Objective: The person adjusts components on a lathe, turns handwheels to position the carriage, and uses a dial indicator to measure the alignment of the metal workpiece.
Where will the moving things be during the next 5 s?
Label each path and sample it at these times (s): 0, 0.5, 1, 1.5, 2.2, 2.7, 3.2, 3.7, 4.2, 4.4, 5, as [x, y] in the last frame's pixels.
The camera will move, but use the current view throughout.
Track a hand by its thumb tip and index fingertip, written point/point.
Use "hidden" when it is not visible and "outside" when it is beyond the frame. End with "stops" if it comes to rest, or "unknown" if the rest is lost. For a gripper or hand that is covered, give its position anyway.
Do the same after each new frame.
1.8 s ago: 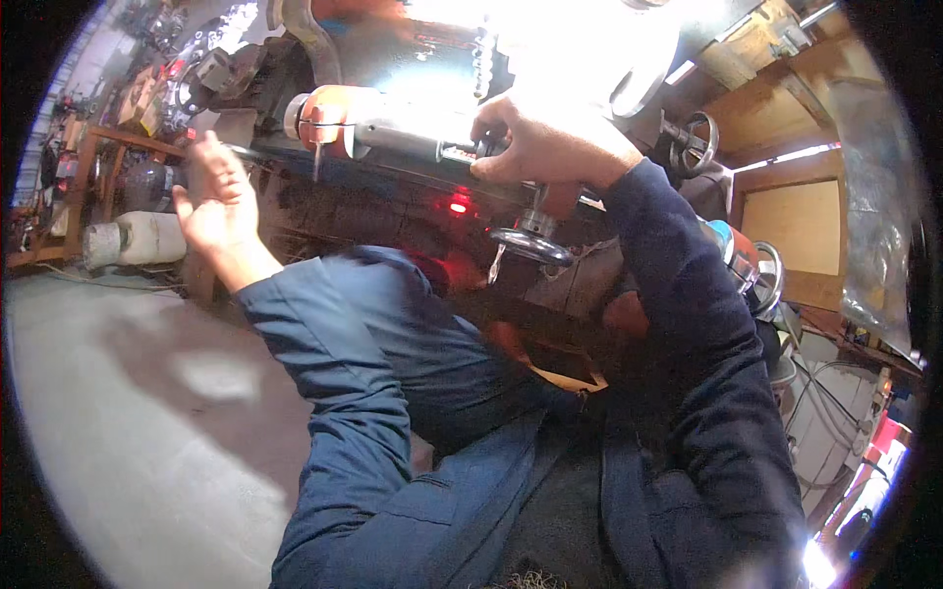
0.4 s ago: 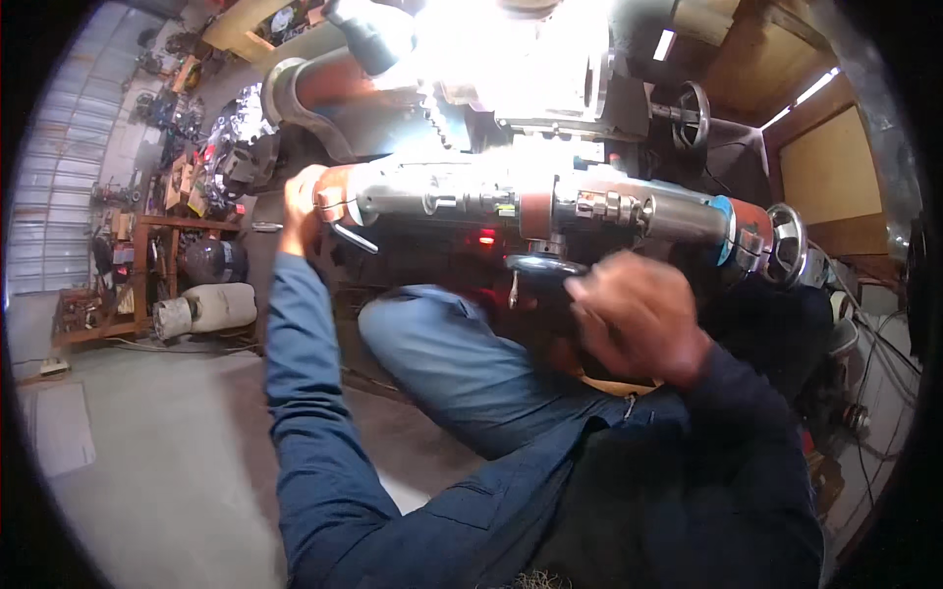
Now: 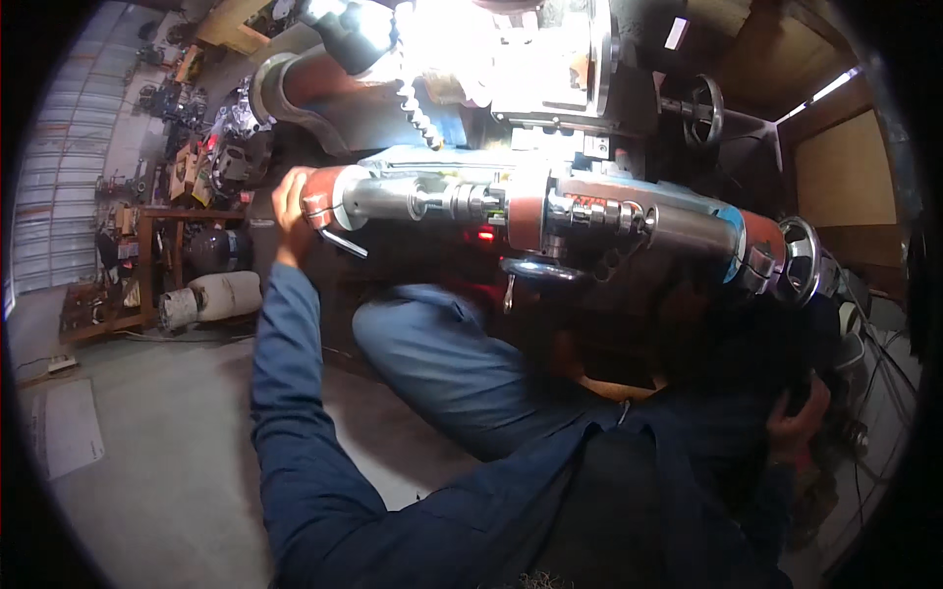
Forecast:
left hand: [315, 174]/[326, 167] [320, 185]/[322, 190] [293, 176]/[306, 178] [303, 174]/[317, 175] [298, 188]/[307, 181] [306, 186]/[309, 178] [325, 200]/[325, 203] [305, 157]/[317, 164] [272, 183]/[303, 166] [358, 220]/[308, 175] [275, 207]/[254, 166]
right hand: [788, 388]/[805, 368] [791, 379]/[802, 357] [792, 379]/[802, 361] [795, 381]/[803, 360] [794, 375]/[801, 353] [796, 370]/[802, 347] [794, 370]/[800, 347] [792, 369]/[799, 342] [788, 368]/[798, 344] [789, 369]/[799, 346] [546, 346]/[528, 314]

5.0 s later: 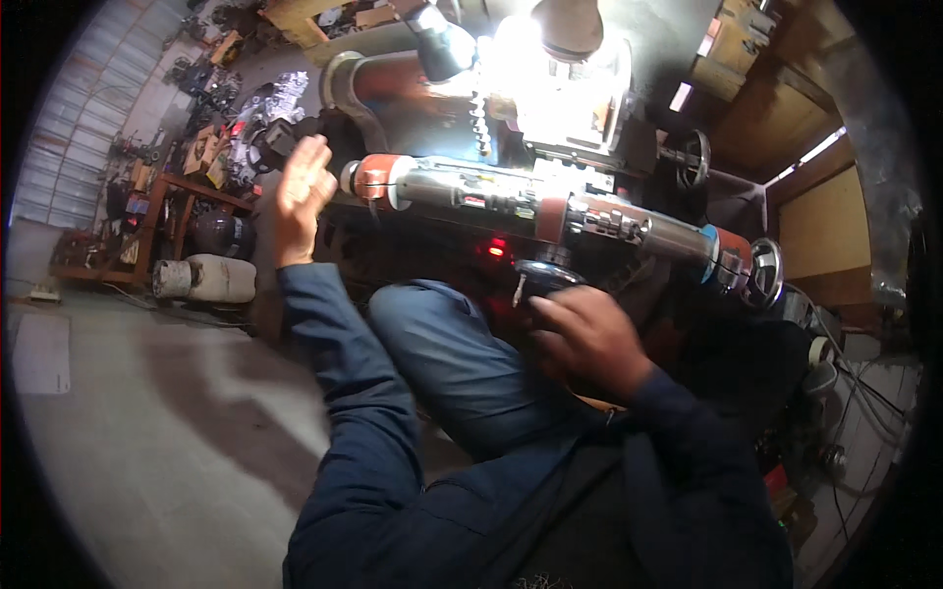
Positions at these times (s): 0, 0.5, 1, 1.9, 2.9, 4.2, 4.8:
left hand: [329, 177]/[312, 139] [330, 159]/[358, 153] [348, 153]/[366, 145] [345, 156]/[369, 149] [339, 171]/[361, 156] [499, 196]/[499, 183] [493, 226]/[483, 223]
right hand: [551, 336]/[542, 301] [365, 224]/[359, 199] [373, 224]/[368, 192] [369, 217]/[366, 192] [369, 237]/[362, 201] [788, 278]/[779, 276] [780, 257]/[790, 243]

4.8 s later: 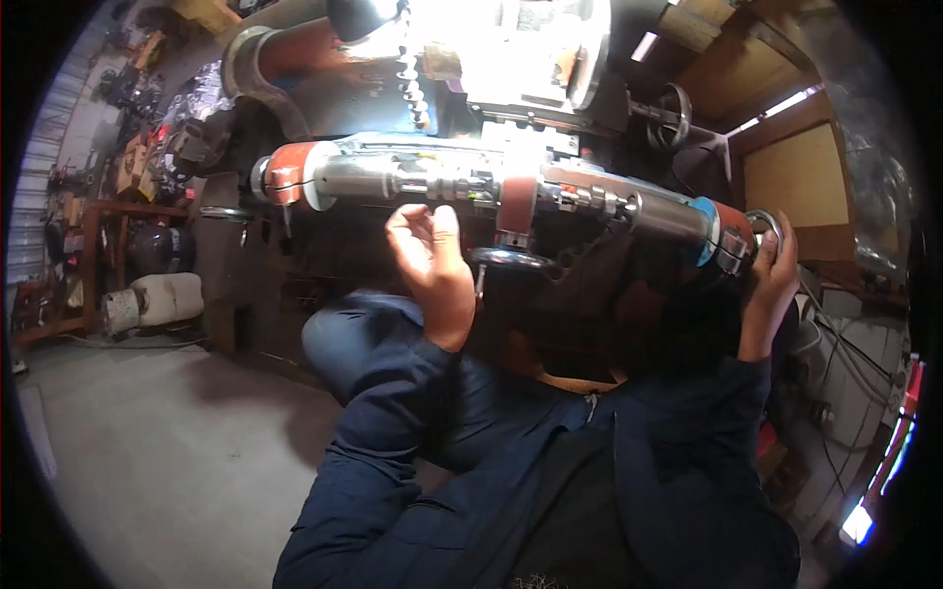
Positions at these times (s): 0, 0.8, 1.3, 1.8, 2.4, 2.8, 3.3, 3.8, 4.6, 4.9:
left hand: [443, 214]/[429, 210] [465, 203]/[492, 161] [477, 195]/[488, 177] [466, 192]/[488, 166] [464, 192]/[485, 166] [441, 220]/[415, 208] [468, 198]/[467, 193] [479, 195]/[474, 191] [484, 210]/[483, 192] [483, 206]/[479, 181]
right hand: [773, 231]/[781, 214] [574, 258]/[575, 204] [566, 240]/[581, 195] [776, 248]/[791, 231] [745, 201]/[749, 213] [778, 243]/[785, 221] [783, 251]/[788, 232] [781, 242]/[785, 224] stops

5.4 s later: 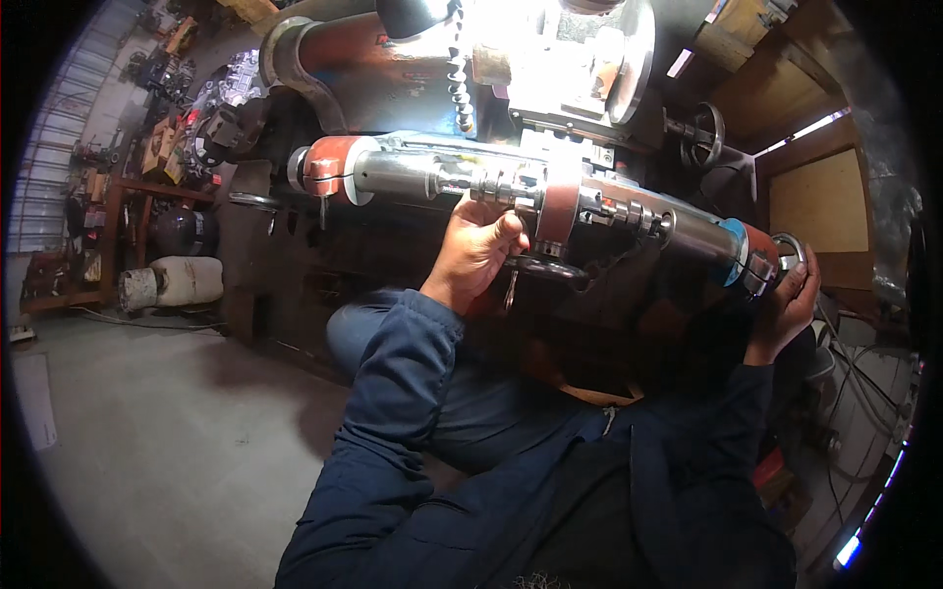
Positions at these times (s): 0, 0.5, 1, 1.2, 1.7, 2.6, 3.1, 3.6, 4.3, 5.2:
left hand: [517, 216]/[518, 188] [513, 218]/[514, 201] [412, 188]/[401, 180] [427, 193]/[422, 174] [466, 205]/[460, 163] [465, 208]/[469, 158] [463, 207]/[460, 152] [523, 225]/[494, 159] [522, 219]/[527, 162] [536, 207]/[527, 171]
right hand: [803, 264]/[807, 246] [804, 269]/[808, 252] [795, 246]/[819, 222] [779, 227]/[799, 196] [802, 249]/[803, 238] [805, 259]/[808, 242] [803, 253]/[804, 240] [804, 256]/[805, 241] [787, 221]/[786, 227] [803, 250]/[804, 236]

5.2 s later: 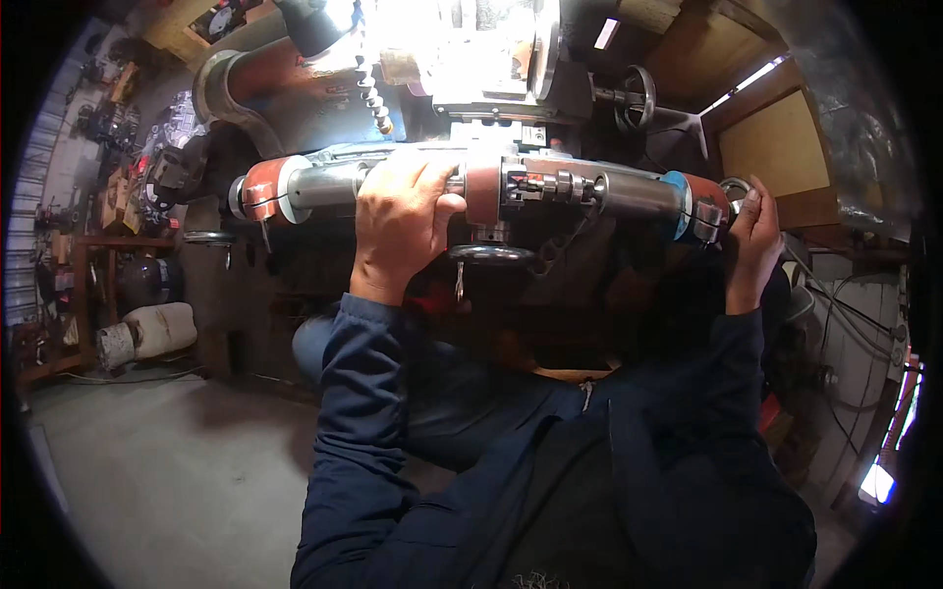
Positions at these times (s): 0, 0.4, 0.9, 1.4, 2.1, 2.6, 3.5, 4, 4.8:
left hand: [466, 195]/[452, 162] [437, 195]/[424, 161] [269, 232]/[274, 199] [425, 202]/[430, 162] [437, 172]/[438, 170] [438, 183]/[432, 174] [430, 177]/[420, 159] [350, 207]/[319, 161] [327, 205]/[312, 184]
right hand: [755, 192]/[754, 179] [751, 185]/[749, 175] [750, 187]/[768, 169] [531, 216]/[515, 155] [528, 198]/[532, 167] [535, 209]/[529, 159] [523, 188]/[522, 160] [524, 190]/[525, 159] [530, 199]/[525, 161]

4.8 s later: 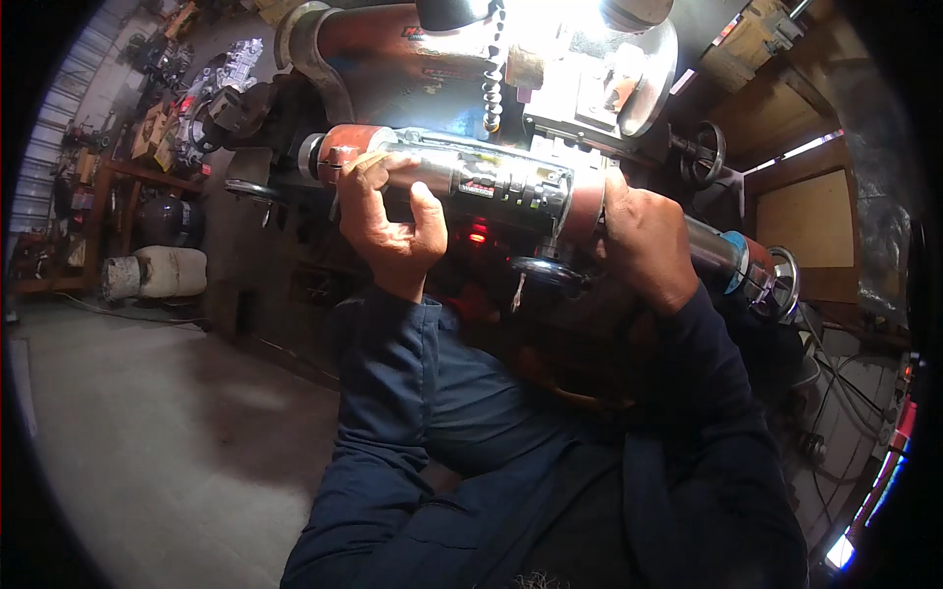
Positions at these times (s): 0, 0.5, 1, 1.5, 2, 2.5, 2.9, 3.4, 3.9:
left hand: [413, 186]/[406, 161] [434, 191]/[426, 161] [466, 202]/[452, 186] [412, 194]/[371, 203] [488, 209]/[483, 170] [456, 218]/[380, 210] [472, 217]/[419, 212] [509, 178]/[502, 172] [503, 184]/[500, 178]
right hand: [603, 228]/[609, 191] [610, 235]/[615, 172] [803, 251]/[827, 240] [788, 255]/[787, 247] [795, 259]/[796, 251] [608, 237]/[614, 180] [607, 237]/[608, 185] stops

